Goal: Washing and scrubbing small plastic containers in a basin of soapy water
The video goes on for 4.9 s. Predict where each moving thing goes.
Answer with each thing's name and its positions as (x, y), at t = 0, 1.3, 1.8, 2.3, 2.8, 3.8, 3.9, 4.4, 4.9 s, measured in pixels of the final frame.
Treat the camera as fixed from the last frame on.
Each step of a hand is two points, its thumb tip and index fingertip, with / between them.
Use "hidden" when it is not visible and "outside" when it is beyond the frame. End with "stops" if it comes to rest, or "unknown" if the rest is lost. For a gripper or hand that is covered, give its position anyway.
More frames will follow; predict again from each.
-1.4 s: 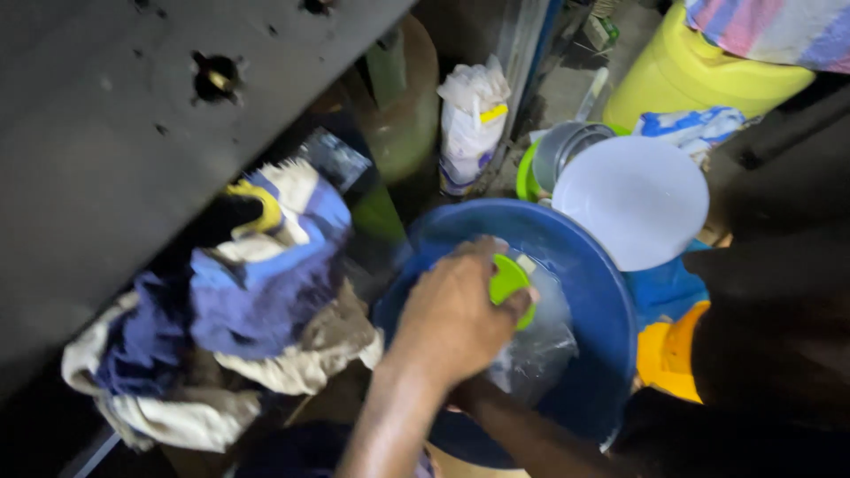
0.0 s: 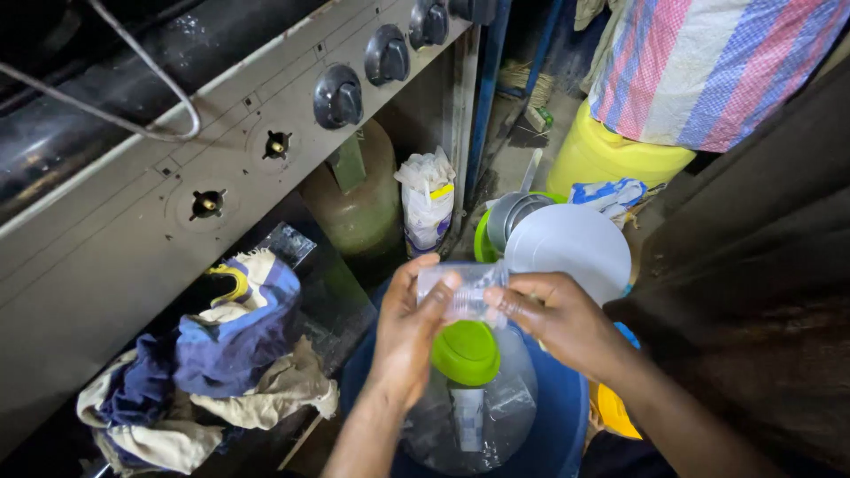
clear ribbed plastic cup: (462, 292) (427, 288) (447, 310) (444, 300) (463, 313) (470, 304) (462, 306) (461, 311) (465, 304)
thin yellow sponge scrap: hidden (457, 348) (445, 335) (432, 320) (439, 308) (441, 318) (430, 310) (450, 298) (467, 288)
left hand: (448, 281)/(437, 262) (435, 245)/(408, 228) (417, 262)/(402, 258) (415, 263)/(408, 253) (427, 261)/(441, 251) (430, 268)/(442, 264) (428, 263)/(442, 262) (430, 256)/(444, 264) (436, 263)/(439, 261)
right hand: (488, 293)/(494, 322) (467, 343)/(471, 333) (432, 389)/(423, 339) (454, 345)/(433, 306) (464, 331)/(440, 286) (460, 342)/(444, 276) (460, 346)/(431, 277) (443, 379)/(444, 291) (441, 363)/(442, 271)

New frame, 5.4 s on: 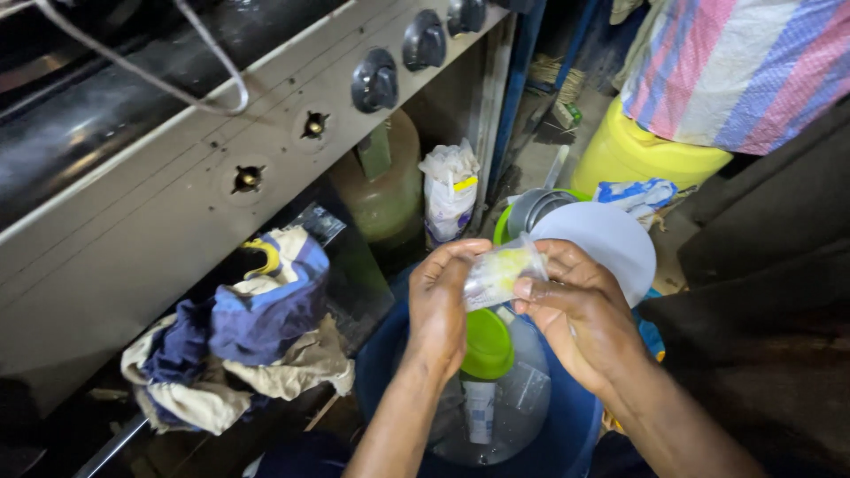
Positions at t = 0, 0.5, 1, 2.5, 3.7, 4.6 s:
clear ribbed plastic cup: (502, 274) (501, 309) (511, 315) (508, 339) (521, 301) (466, 264)
thin yellow sponge scrap: (506, 267) (531, 282) (544, 263) (522, 275) (533, 245) (483, 235)
left hand: (472, 261)/(485, 249) (483, 268)/(497, 238) (497, 270)/(511, 272) (487, 285)/(483, 308) (480, 275)/(486, 271) (476, 276)/(476, 238)
right hand: (518, 285)/(525, 254) (536, 294)/(541, 261) (540, 273)/(543, 251) (505, 282)/(506, 272) (519, 255)/(526, 267) (468, 308)/(488, 232)

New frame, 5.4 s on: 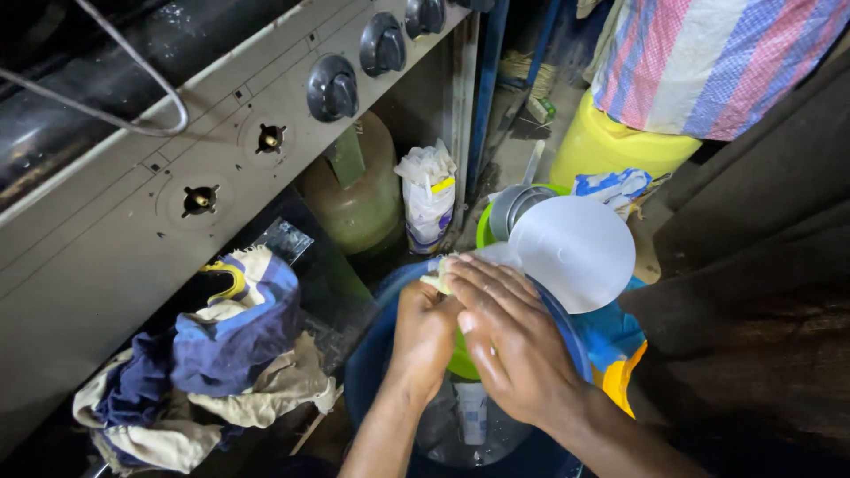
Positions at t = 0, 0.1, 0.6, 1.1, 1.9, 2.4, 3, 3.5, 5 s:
clear ribbed plastic cup: (481, 270) (464, 270) (482, 283) (472, 295) (470, 264) (433, 287) (407, 280) (426, 282) (460, 296)
thin yellow sponge scrap: (437, 280) (452, 260) (456, 266) (461, 272) (496, 235) (449, 253) (433, 275) (460, 282) (468, 333)
left hand: (470, 289)/(464, 300) (471, 299)/(486, 264) (473, 329)/(519, 292) (470, 302)/(488, 283) (431, 280)/(449, 265) (429, 252)/(436, 249) (378, 240)/(426, 251) (419, 254)/(442, 249) (435, 252)/(436, 246)
right hand: (470, 322)/(444, 275) (459, 308)/(453, 260) (492, 260)/(490, 270) (481, 304)/(463, 265) (491, 284)/(494, 245) (440, 316)/(445, 246) (445, 354)/(438, 289) (471, 313)/(456, 278) (483, 344)/(460, 324)

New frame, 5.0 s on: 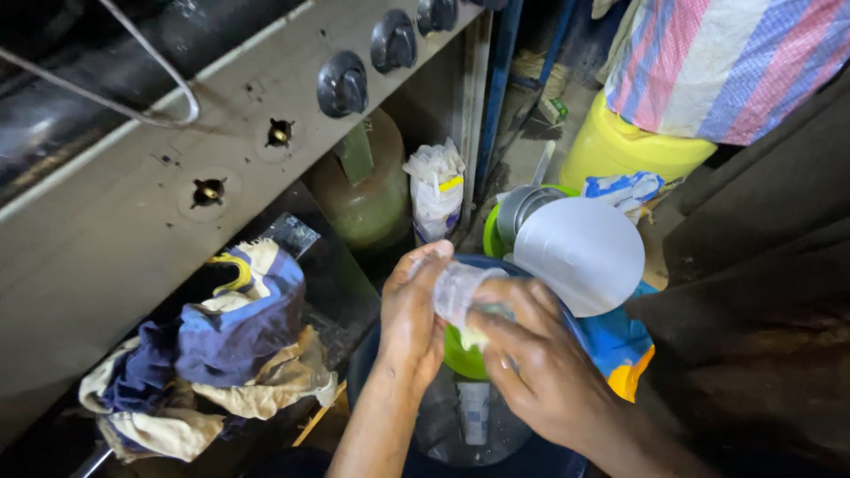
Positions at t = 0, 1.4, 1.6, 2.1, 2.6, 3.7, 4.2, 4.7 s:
clear ribbed plastic cup: (467, 295) (468, 303) (467, 301) (467, 305) (476, 294) (522, 340) (536, 368) (515, 434)
thin yellow sponge scrap: (475, 332) (457, 279) (456, 276) (454, 292) (453, 308) (537, 295) (560, 295) (573, 289)
left hand: (443, 250)/(445, 245) (444, 258)/(443, 258) (439, 256)/(439, 258) (438, 248)/(437, 252) (443, 245)/(443, 252) (548, 372)/(528, 306) (565, 405)/(533, 369) (467, 445)/(457, 439)
right hand: (490, 344)/(467, 323) (454, 376)/(441, 296) (462, 367)/(439, 292) (449, 365)/(438, 286) (458, 330)/(441, 283) (501, 299)/(531, 318) (535, 302)/(560, 304) (538, 300)/(560, 297)

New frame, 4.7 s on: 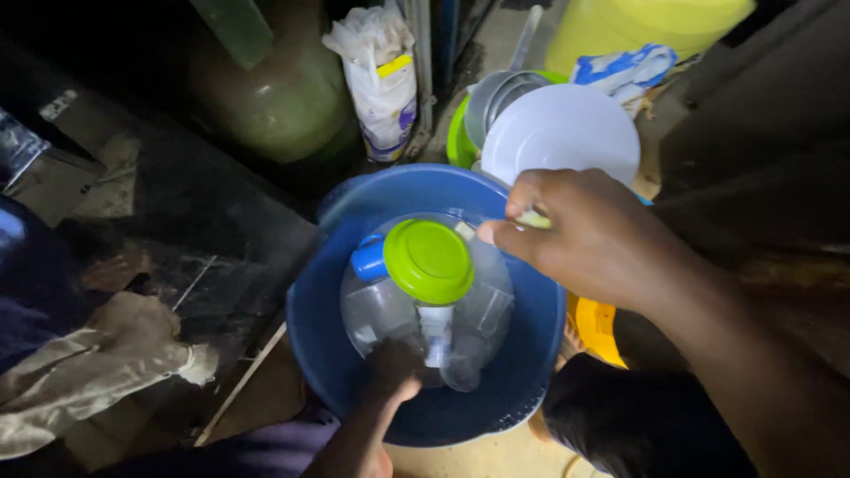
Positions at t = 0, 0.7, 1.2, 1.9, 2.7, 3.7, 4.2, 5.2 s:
clear ribbed plastic cup: hidden (407, 379) (367, 272) (335, 198) (360, 214) (394, 197) (396, 217) (357, 221)
thin yellow sponge scrap: (533, 218) (528, 267) (479, 253) hidden hidden hidden (355, 230) (446, 167)
left hand: (425, 370)/(415, 364) (423, 370)/(412, 375) (391, 309)/(373, 249) (345, 172)/(320, 174) (315, 124)/(339, 148) (333, 129)/(380, 146) (344, 143)/(378, 167) (384, 273)/(355, 160)
right hand: (483, 235)/(516, 228) (470, 227)/(496, 231) (452, 231)/(450, 208) (346, 320)/(323, 256) (322, 280)/(309, 198) (401, 256)/(358, 224) (364, 277)/(356, 198) (466, 186)/(465, 141)

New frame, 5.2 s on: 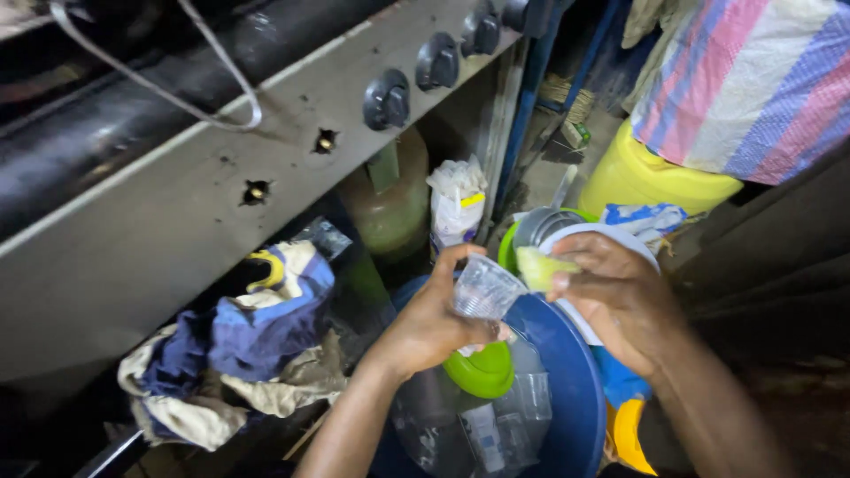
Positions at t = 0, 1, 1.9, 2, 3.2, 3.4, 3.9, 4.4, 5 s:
clear ribbed plastic cup: (483, 297) (438, 311) (444, 314) (446, 315) (446, 283) (445, 278) (417, 277) (415, 296) (436, 292)
thin yellow sponge scrap: (542, 270) (505, 320) hidden hidden hidden hidden hidden (377, 257) (422, 214)
cream soap bar: hidden hidden hidden hidden (508, 337) (510, 314) (515, 293) (360, 228) (347, 234)
left hand: (502, 333)/(483, 259) (447, 343)/(434, 278) (452, 344)/(436, 282) (452, 346)/(438, 284) (454, 318)/(441, 262) (456, 314)/(439, 257) (434, 309)/(416, 249) (432, 336)/(418, 270) (454, 325)/(440, 272)
right hand: (557, 283)/(554, 255) (509, 346)/(503, 335) (515, 391)/(507, 365) (513, 386)/(511, 368) (497, 318)/(489, 316) (499, 274)/(503, 317) (497, 262)/(485, 291) (331, 192)/(332, 228) (434, 197)/(418, 206)

